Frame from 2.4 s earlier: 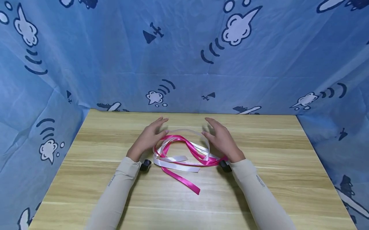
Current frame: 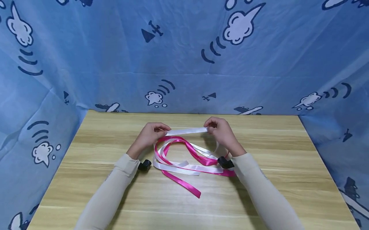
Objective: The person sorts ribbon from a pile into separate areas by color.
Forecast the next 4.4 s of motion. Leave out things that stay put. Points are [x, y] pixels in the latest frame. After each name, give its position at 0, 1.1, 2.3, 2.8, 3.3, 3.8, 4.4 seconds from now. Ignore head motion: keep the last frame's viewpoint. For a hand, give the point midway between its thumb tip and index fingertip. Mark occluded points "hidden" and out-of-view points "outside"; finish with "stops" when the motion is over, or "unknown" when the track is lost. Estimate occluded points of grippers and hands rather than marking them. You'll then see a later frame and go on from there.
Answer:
white satin ribbon: [187, 131] [192, 125] [192, 122] stops
left hand: [175, 132] [169, 125] [151, 120] [145, 119] [137, 118] [131, 118] [129, 116]
right hand: [213, 128] [230, 121] [248, 118] [253, 118] [256, 118] [261, 119] [266, 118]

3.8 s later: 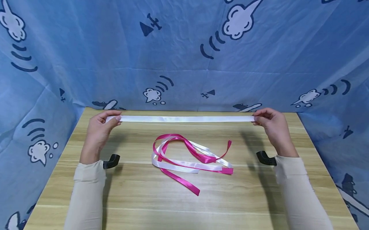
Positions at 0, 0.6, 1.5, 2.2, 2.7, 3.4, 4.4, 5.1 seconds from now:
left hand: [128, 115] [127, 114] [133, 111] [138, 111] [142, 113] [143, 113] [137, 109] [149, 120]
right hand: [260, 116] [266, 116] [264, 113] [254, 114] [254, 116] [253, 115] [266, 113] [249, 115]

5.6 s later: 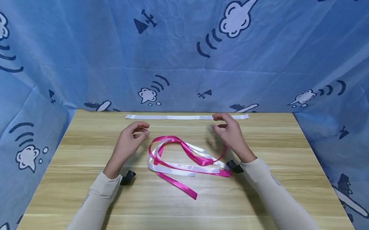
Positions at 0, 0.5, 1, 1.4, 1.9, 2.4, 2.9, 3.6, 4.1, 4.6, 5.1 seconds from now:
white satin ribbon: [159, 146] [159, 146] [159, 146] [159, 146] [163, 142] [162, 143] [163, 141] [167, 137] [171, 134] [174, 130] [180, 129]
left hand: [155, 129] [159, 134] [164, 138] [166, 140] [168, 142] [166, 143] [167, 141] [164, 139] [160, 136] [155, 133] [151, 132]
right hand: [218, 121] [198, 128] [182, 134] [175, 135] [172, 138] [172, 139] [174, 137] [182, 132] [194, 127] [207, 123] [221, 122]

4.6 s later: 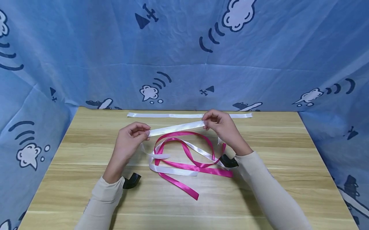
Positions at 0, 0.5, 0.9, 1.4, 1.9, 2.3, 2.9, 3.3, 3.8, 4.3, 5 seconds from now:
white satin ribbon: [176, 128] [181, 127] [184, 126] [188, 126] [189, 125] [189, 126] [189, 125] [189, 123] [190, 121] [191, 121] [193, 122]
left hand: [156, 131] [152, 130] [148, 129] [141, 128] [135, 126] [129, 127] [125, 126] [127, 125] [133, 120] [139, 119] [145, 119]
right hand: [209, 121] [224, 120] [233, 119] [246, 119] [255, 119] [261, 119] [266, 118] [264, 117] [260, 117] [255, 118] [253, 120]

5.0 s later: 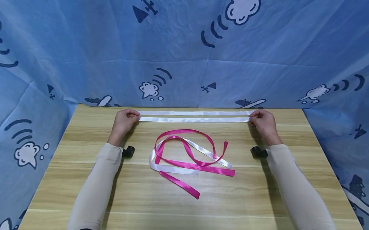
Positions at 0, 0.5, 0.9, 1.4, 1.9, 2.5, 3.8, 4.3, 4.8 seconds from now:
left hand: [146, 117] [146, 117] [146, 116] [146, 116] [139, 115] [144, 119] [176, 134] [177, 136] [176, 138]
right hand: [256, 117] [255, 117] [255, 117] [256, 116] [266, 115] [258, 115] [199, 135] [192, 140] [191, 142]

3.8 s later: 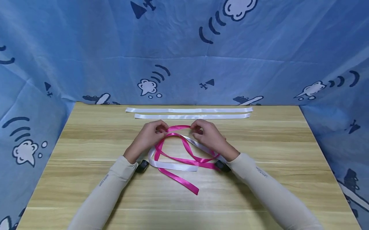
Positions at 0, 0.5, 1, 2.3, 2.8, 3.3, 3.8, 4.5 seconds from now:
white satin ribbon: [171, 134] [175, 133] [175, 135] [178, 134] [180, 135] [184, 133] [185, 128] [187, 125]
left hand: [174, 132] [176, 133] [175, 135] [177, 133] [175, 134] [174, 133] [166, 128] [156, 126]
right hand: [198, 132] [191, 137] [190, 139] [198, 134] [204, 131] [212, 128] [224, 121] [239, 116]

